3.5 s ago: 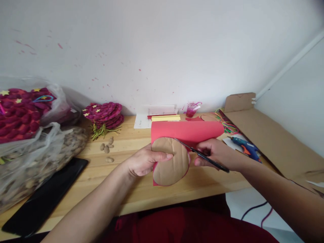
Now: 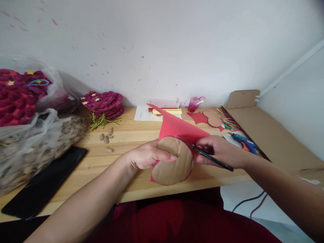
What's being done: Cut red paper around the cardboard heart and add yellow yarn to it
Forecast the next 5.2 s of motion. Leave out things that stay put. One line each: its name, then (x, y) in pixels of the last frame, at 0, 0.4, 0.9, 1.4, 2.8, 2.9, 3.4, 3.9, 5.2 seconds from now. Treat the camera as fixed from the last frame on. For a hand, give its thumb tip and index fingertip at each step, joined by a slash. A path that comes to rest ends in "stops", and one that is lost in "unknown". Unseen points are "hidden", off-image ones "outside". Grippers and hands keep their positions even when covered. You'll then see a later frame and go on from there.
cardboard heart with red backing: (173, 161) (173, 161) (172, 161) (171, 162) (170, 167) (170, 168) (169, 168) (169, 168) (169, 177)
red paper sheet: (180, 130) (186, 129) (185, 131) (184, 131) (180, 135) (179, 135) (177, 136) (177, 135) (170, 138)
black scissors: (206, 155) (206, 155) (205, 155) (205, 155) (203, 149) (204, 148) (203, 149) (202, 148) (199, 149)
left hand: (176, 160)/(183, 152) (177, 160)/(183, 150) (177, 160)/(185, 151) (177, 161)/(184, 152) (176, 169)/(185, 163) (176, 169)/(184, 163) (176, 170)/(184, 163) (175, 169)/(182, 164) (176, 181)/(196, 162)
right hand: (194, 163)/(207, 156) (193, 161)/(205, 160) (193, 163)/(205, 160) (193, 163)/(209, 156) (196, 162)/(211, 149) (195, 162)/(210, 149) (195, 163)/(209, 150) (193, 162)/(209, 149) (194, 158)/(210, 147)

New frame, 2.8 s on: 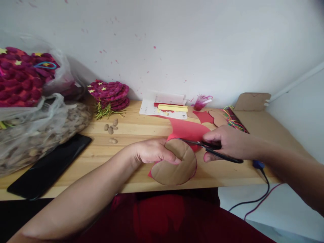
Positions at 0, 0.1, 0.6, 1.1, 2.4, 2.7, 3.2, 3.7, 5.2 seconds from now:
cardboard heart with red backing: (175, 163) (175, 164) (174, 164) (174, 164) (173, 173) (173, 173) (173, 173) (173, 171) (170, 160)
red paper sheet: (188, 132) (186, 132) (184, 133) (185, 131) (177, 134) (176, 134) (177, 134) (176, 132) (186, 131)
black scissors: (210, 148) (211, 148) (208, 149) (205, 148) (200, 150) (200, 149) (199, 150) (198, 148) (233, 147)
left hand: (182, 166)/(190, 160) (182, 166)/(190, 161) (182, 166)/(190, 160) (181, 166)/(188, 161) (180, 177)/(201, 161) (181, 176)/(201, 162) (180, 176)/(204, 158) (181, 174)/(194, 158) (173, 163)/(192, 140)
right hand: (201, 160)/(217, 149) (202, 161)/(217, 149) (201, 161)/(216, 150) (199, 160)/(217, 149) (201, 156)/(219, 147) (202, 159)/(218, 148) (203, 162)/(219, 149) (200, 161)/(217, 149) (215, 154)/(230, 155)

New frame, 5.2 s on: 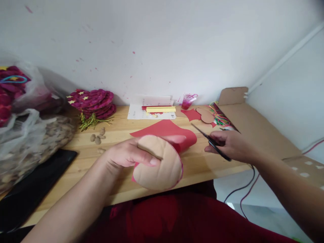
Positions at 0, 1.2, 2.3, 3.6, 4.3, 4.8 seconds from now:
cardboard heart with red backing: (158, 163) (169, 154) (178, 150) (152, 128) (160, 132) (158, 127)
red paper sheet: (170, 133) (165, 134) hidden (262, 121) stops
black scissors: (213, 142) (236, 141) (236, 141) (196, 142) (187, 127) (189, 126)
left hand: (160, 166)/(178, 140) (161, 149)/(162, 127) (163, 145)/(167, 130) (152, 120)/(144, 105) (158, 126)/(150, 112) (157, 123)/(146, 109)
right hand: (202, 149)/(217, 148) (179, 137)/(182, 141) unknown

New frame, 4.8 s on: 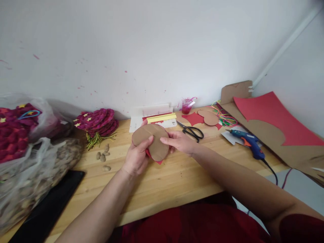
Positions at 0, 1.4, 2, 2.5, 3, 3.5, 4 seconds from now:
cardboard heart with red backing: (152, 142) (168, 156) (170, 154) (179, 159) stops
red paper sheet: (273, 117) (273, 117) (273, 117) (273, 117) (273, 117) (277, 112) (293, 103)
flattened cardboard box: (271, 135) (271, 135) (271, 135) (271, 135) (285, 136) (287, 125) (306, 112)
left hand: (154, 135)/(144, 122) (163, 154)/(161, 138) (161, 150)/(162, 141) (162, 146)/(162, 141) (166, 146)/(164, 143) (167, 144)/(165, 141) (194, 143)/(190, 139)
right hand: (158, 140)/(160, 142) (167, 149)/(167, 148) (173, 143)/(177, 141) (300, 170)/(303, 186) outside/(321, 164) outside/(314, 133) outside

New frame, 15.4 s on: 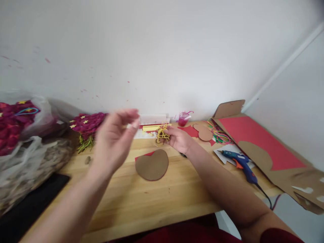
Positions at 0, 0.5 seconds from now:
yellow yarn: (162, 135) (155, 140)
left hand: (145, 128)/(141, 119) (150, 139)/(148, 133)

